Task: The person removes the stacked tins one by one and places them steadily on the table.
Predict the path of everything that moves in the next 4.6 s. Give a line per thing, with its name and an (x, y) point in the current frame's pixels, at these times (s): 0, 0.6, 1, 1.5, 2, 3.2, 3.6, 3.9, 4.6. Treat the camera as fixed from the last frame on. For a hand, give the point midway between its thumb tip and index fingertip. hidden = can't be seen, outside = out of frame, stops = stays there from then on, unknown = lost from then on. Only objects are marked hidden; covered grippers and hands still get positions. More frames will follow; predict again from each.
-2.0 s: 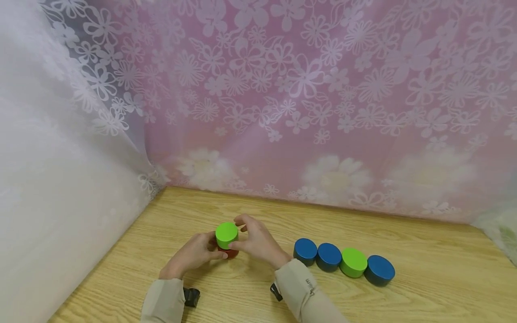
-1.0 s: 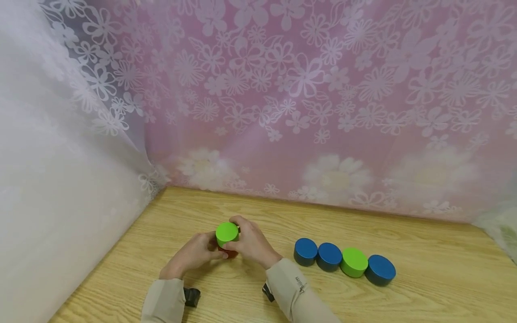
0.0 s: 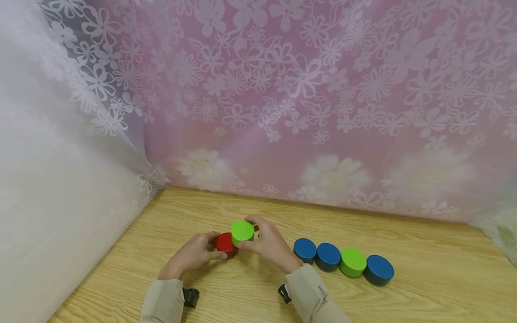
round lime green tin: (243, 233) (257, 234) (265, 235) (275, 234) (284, 234) (305, 237) (310, 237) (314, 237) (324, 240)
right hand: (246, 231) (259, 232) (267, 232) (277, 231) (287, 232) (307, 233) (312, 233) (316, 234) (325, 237)

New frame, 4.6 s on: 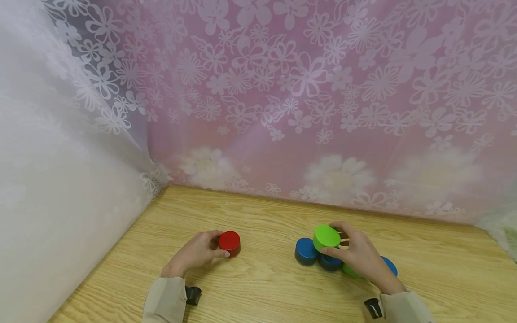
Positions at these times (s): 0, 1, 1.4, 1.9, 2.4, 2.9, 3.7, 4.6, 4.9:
round lime green tin: (326, 240) (340, 242) (346, 243) (354, 243) (363, 244) (373, 246) (391, 250) (406, 258) (411, 261)
right hand: (328, 237) (342, 239) (347, 240) (355, 240) (365, 239) (374, 240) (393, 244) (407, 252) (413, 255)

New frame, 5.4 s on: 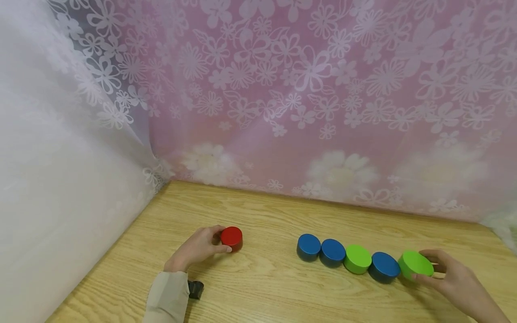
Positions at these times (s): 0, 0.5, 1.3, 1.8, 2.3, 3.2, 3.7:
round red tin: (232, 239) (232, 239) (232, 240) (236, 240) (252, 239) (280, 240) (286, 242)
left hand: (237, 240) (237, 241) (237, 241) (241, 241) (257, 240) (284, 243) (289, 243)
right hand: (417, 261) (412, 271) (415, 266) (421, 249) (419, 246) stops

